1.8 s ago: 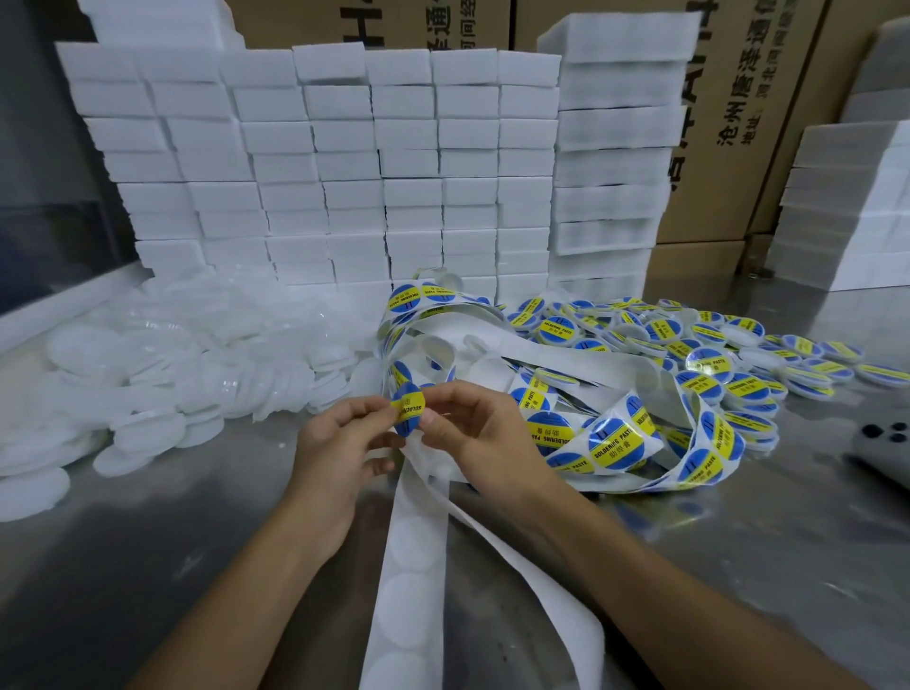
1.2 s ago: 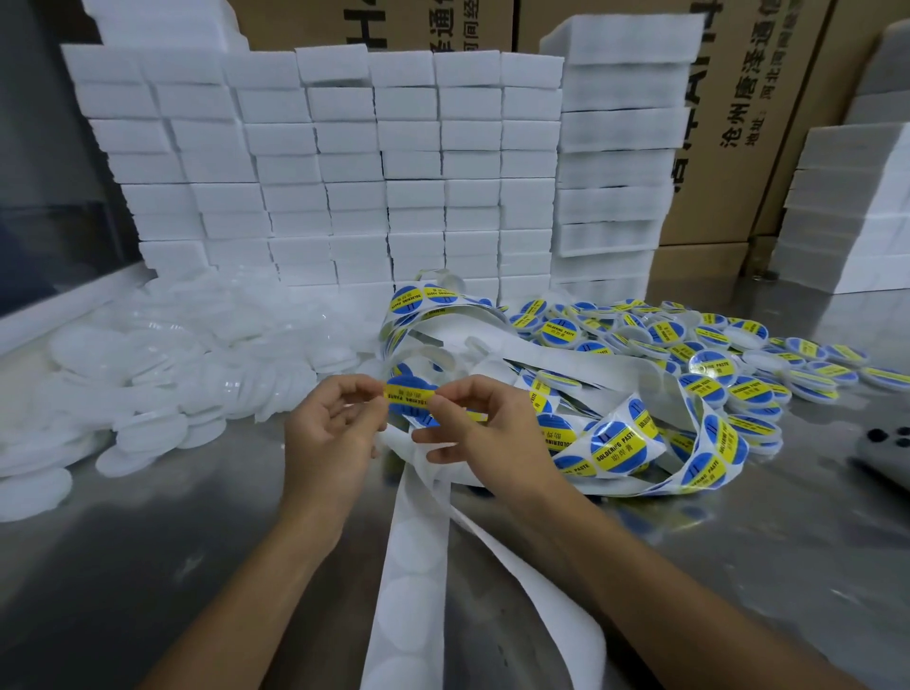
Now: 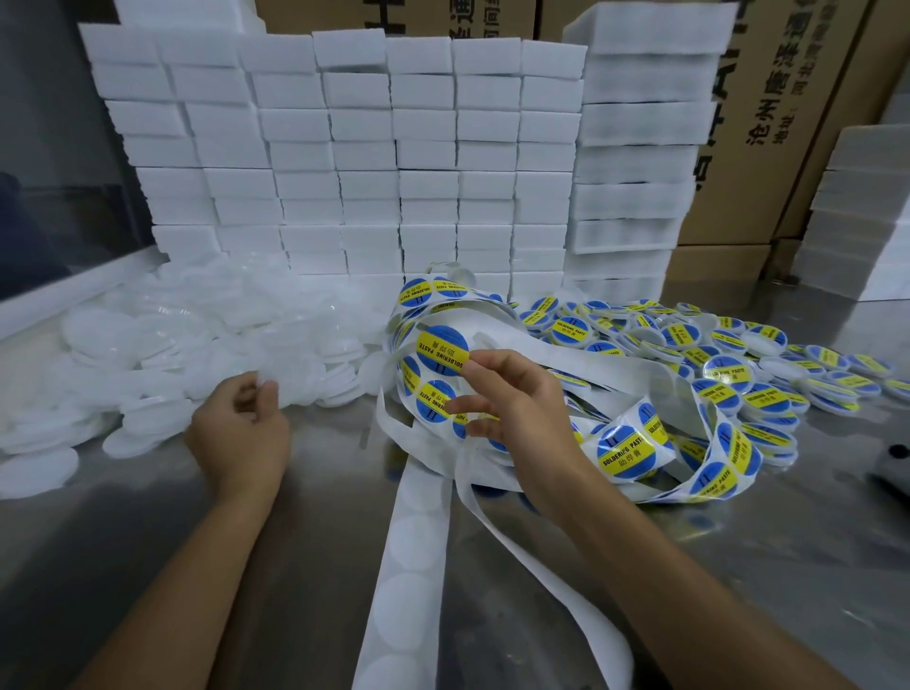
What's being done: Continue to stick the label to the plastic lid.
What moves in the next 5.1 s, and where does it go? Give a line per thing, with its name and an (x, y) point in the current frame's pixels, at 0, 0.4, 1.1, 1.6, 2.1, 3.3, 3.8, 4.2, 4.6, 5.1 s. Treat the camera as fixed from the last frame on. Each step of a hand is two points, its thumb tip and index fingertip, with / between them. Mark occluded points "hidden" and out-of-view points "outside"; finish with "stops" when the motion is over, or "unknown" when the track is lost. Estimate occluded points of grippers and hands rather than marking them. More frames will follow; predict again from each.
round blue and yellow label: (442, 350) (441, 356) (428, 369) (428, 374) (441, 378) (442, 383) (433, 386) (444, 403) (491, 361) (504, 370)
round translucent plastic lid: (264, 381) (373, 347) (422, 366) (425, 371) (438, 376) (440, 383) (432, 385) (444, 403) (489, 360) (502, 370)
left hand: (268, 383)/(261, 377) (358, 367)/(352, 347) (397, 382)/(399, 362) (404, 388)/(405, 366) (423, 402)/(416, 376) (415, 385)/(435, 360) (412, 368)/(428, 369) (421, 385)/(437, 370) (445, 394)/(427, 389) (482, 451)/(458, 402)
right hand: (463, 367)/(458, 364) (464, 363)/(460, 365) (457, 367)/(452, 370) (454, 371)/(451, 374) (454, 372)/(457, 376) (443, 382)/(454, 360) (439, 384)/(448, 339) (452, 369)/(482, 391) (505, 361)/(505, 358) (503, 376)/(503, 380)

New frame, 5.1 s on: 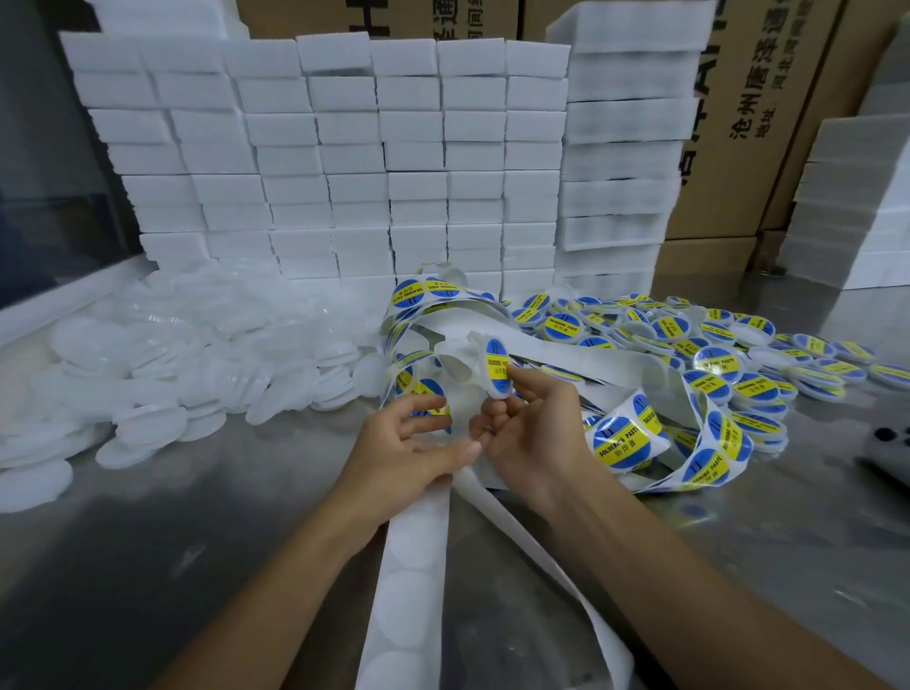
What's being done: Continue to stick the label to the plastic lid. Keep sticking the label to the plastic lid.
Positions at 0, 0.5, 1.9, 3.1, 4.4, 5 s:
long white tape of blue and yellow labels: (452, 462) (435, 435) (446, 413) (441, 434) (436, 445) (416, 452)
round blue and yellow label: (498, 367) (555, 295) hidden hidden hidden hidden
round translucent plastic lid: (495, 367) (555, 295) hidden hidden hidden hidden
round blue and yellow label: hidden hidden (446, 349) (448, 367) (419, 375) (421, 390)
left hand: (478, 448)/(452, 400) (425, 425)/(433, 407) (434, 426)/(448, 385) (433, 389)/(450, 391) (434, 411)/(439, 410) (247, 398)/(216, 363)
right hand: (496, 373)/(496, 377) (576, 300)/(577, 284) (444, 415)/(441, 355) (451, 390)/(447, 372) (451, 389)/(446, 379) (442, 404)/(447, 375)

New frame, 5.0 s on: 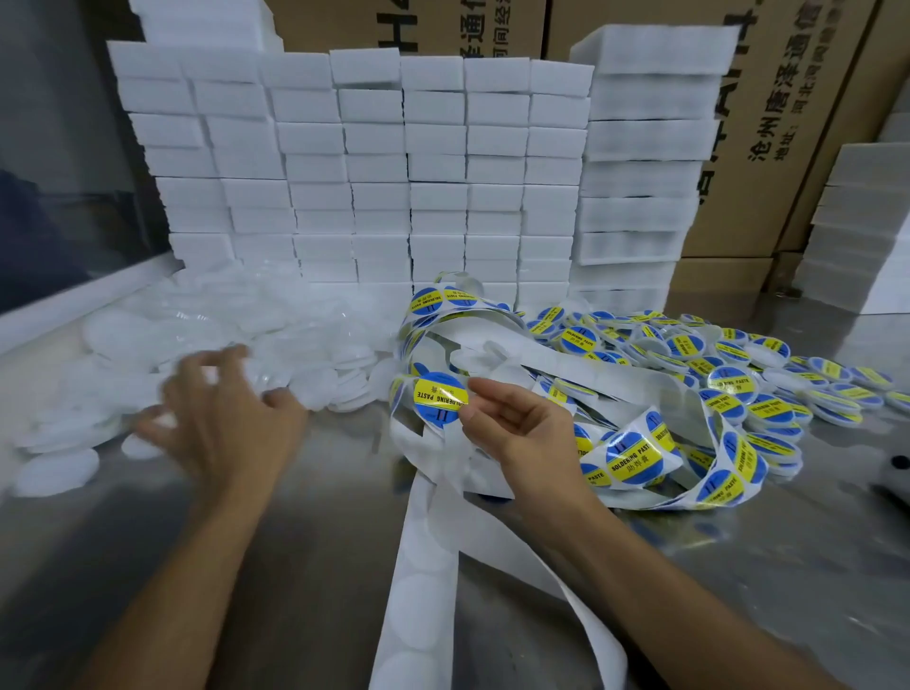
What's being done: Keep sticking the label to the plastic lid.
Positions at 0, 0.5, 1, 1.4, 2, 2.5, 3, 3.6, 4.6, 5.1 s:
round blue and yellow label: (439, 397) (441, 399) (439, 398) (444, 398) (448, 395) (453, 393) (458, 388) (447, 390) (447, 398) (446, 390)
round translucent plastic lid: hidden hidden hidden hidden hidden (357, 440) (372, 359) (439, 387) stops
left hand: (270, 396)/(243, 362) (133, 418)/(44, 441) (259, 406)/(206, 407) (291, 414)/(269, 408) (360, 431)/(351, 421) (371, 450)/(373, 452) (352, 376)/(348, 362) (416, 403)/(411, 385) (429, 411)/(421, 397) (441, 415)/(427, 400)
right hand: (460, 412)/(466, 383) (460, 413)/(462, 391) (460, 411)/(460, 389) (460, 410)/(461, 406) (460, 405)/(461, 404) (461, 405)/(464, 404) (468, 400)/(471, 395) (465, 395)/(465, 390) (462, 400)/(466, 394) (450, 403)/(483, 355)

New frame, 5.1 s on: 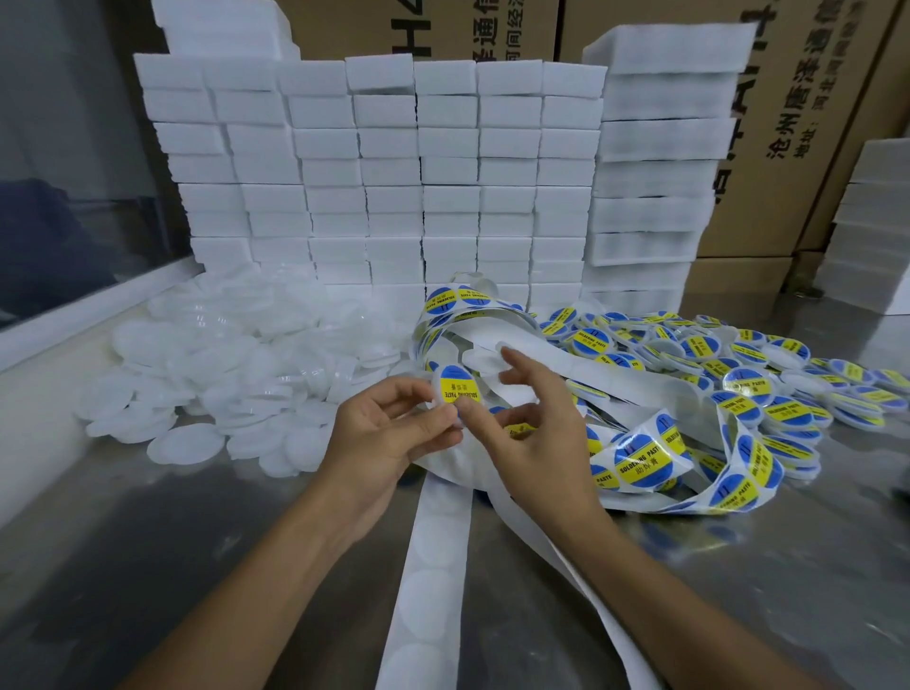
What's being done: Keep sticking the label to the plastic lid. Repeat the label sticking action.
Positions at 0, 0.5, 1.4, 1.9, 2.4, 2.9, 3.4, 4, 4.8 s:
long white tape of blue and yellow labels: (466, 461) (466, 461) (466, 461) (466, 461) (466, 461) (466, 461) (477, 433) (456, 404) (433, 428)
round blue and yellow label: (458, 390) (470, 400) (448, 413) (517, 387) (614, 318) hidden hidden hidden hidden
round translucent plastic lid: (455, 390) (467, 400) (446, 413) (517, 387) (614, 318) hidden hidden hidden hidden
left hand: (452, 414)/(439, 400) (451, 412)/(451, 397) (422, 388)/(436, 390) (491, 445)/(475, 403) (480, 450)/(471, 440) (473, 450)/(467, 450) (472, 451)/(470, 446) (454, 405)/(467, 387) (414, 406)/(421, 393)
right hand: (461, 403)/(494, 356) (464, 395)/(477, 402) (441, 437)/(453, 386) (536, 369)/(530, 357) (612, 335)/(629, 309) (637, 334)/(640, 317) (480, 420)/(488, 405) (459, 416)/(449, 411) (439, 456)/(437, 431)

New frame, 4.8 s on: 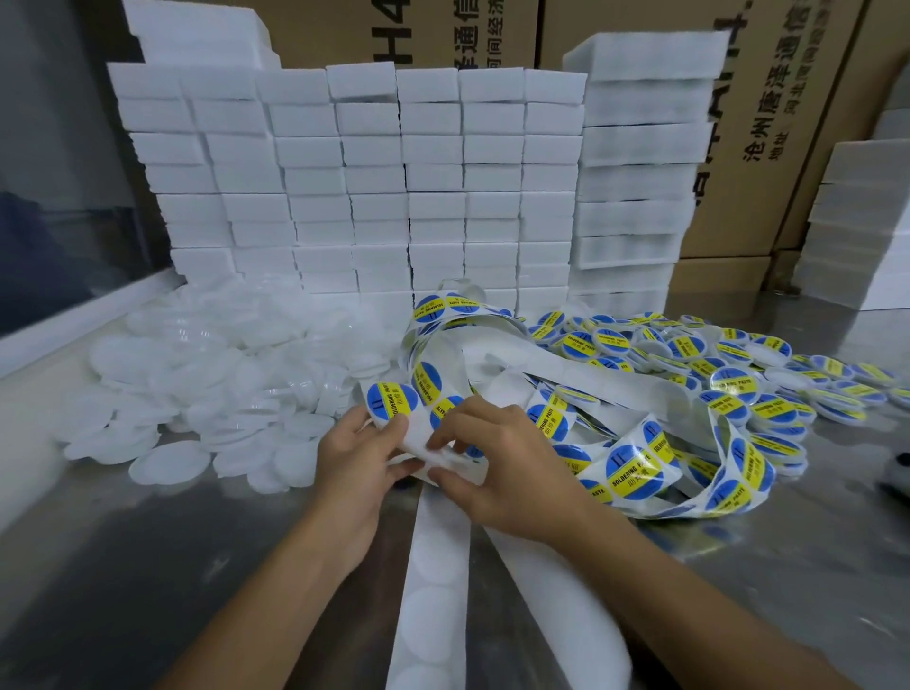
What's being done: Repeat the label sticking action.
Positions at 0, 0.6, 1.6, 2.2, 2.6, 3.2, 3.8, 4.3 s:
long white tape of blue and yellow labels: (427, 441) (442, 463) (457, 457) (471, 473) stops
round blue and yellow label: (391, 401) (438, 406) (428, 398) (460, 378) (498, 362) (503, 352) (437, 383) (436, 385)
round translucent plastic lid: hidden hidden hidden hidden (325, 422) (375, 359) (434, 387) (434, 388)
left hand: (406, 417)/(413, 402) (438, 406)/(434, 436) (424, 423)/(437, 412) (354, 449)/(342, 431) (325, 419)/(325, 431) (356, 381)/(352, 368) (413, 401)/(419, 381) (415, 403)/(418, 386)
right hand: (432, 467)/(430, 442) (441, 427)/(440, 399) (451, 399)/(449, 386) (479, 378)/(482, 363) (502, 365)/(501, 363) (514, 359)/(514, 356) (462, 384)/(499, 374) (461, 388)/(494, 384)

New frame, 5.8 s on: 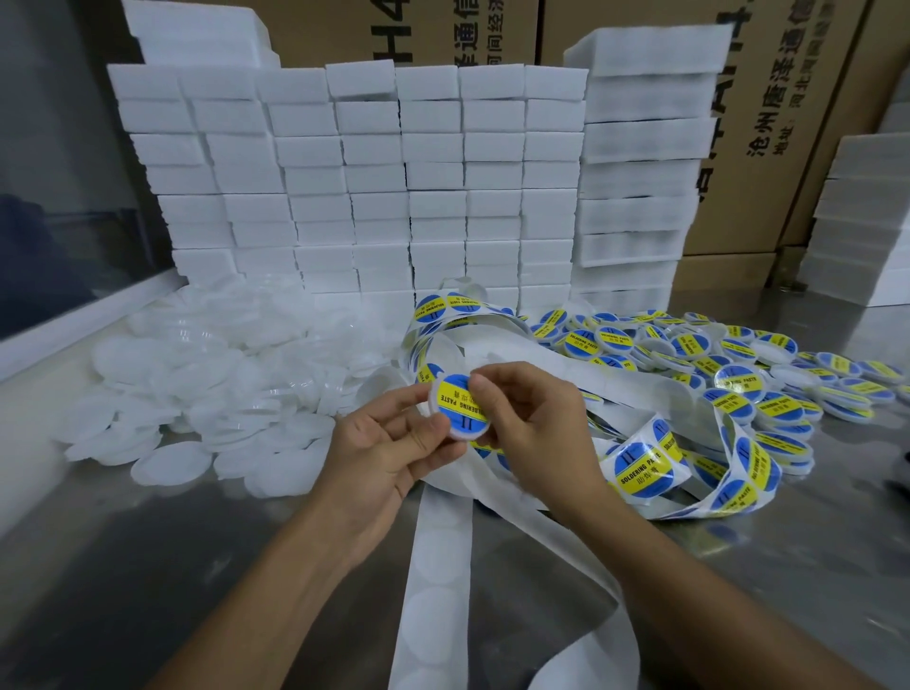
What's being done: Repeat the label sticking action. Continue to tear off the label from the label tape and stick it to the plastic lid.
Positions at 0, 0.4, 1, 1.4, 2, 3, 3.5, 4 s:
long white tape of blue and yellow labels: (469, 472) (469, 472) (469, 472) (469, 472) (469, 472) (469, 472) (483, 433) (413, 452)
round blue and yellow label: (461, 405) (471, 419) (443, 420) (441, 422) (578, 333) hidden hidden hidden
round translucent plastic lid: (459, 405) (468, 419) (442, 420) (441, 422) (578, 333) hidden hidden hidden
left hand: (437, 422)/(439, 388) (445, 427)/(459, 394) (431, 410)/(427, 392) (426, 405)/(422, 398) (433, 417)/(440, 422) (435, 428)/(435, 424) (431, 433)/(430, 419) (371, 402)/(376, 369)
right hand: (471, 380)/(467, 380) (474, 376)/(492, 401) (458, 402)/(451, 379) (428, 442)/(441, 390) (551, 330)/(568, 333) (478, 354)/(472, 357) (479, 404)/(472, 380) (421, 484)/(411, 484)

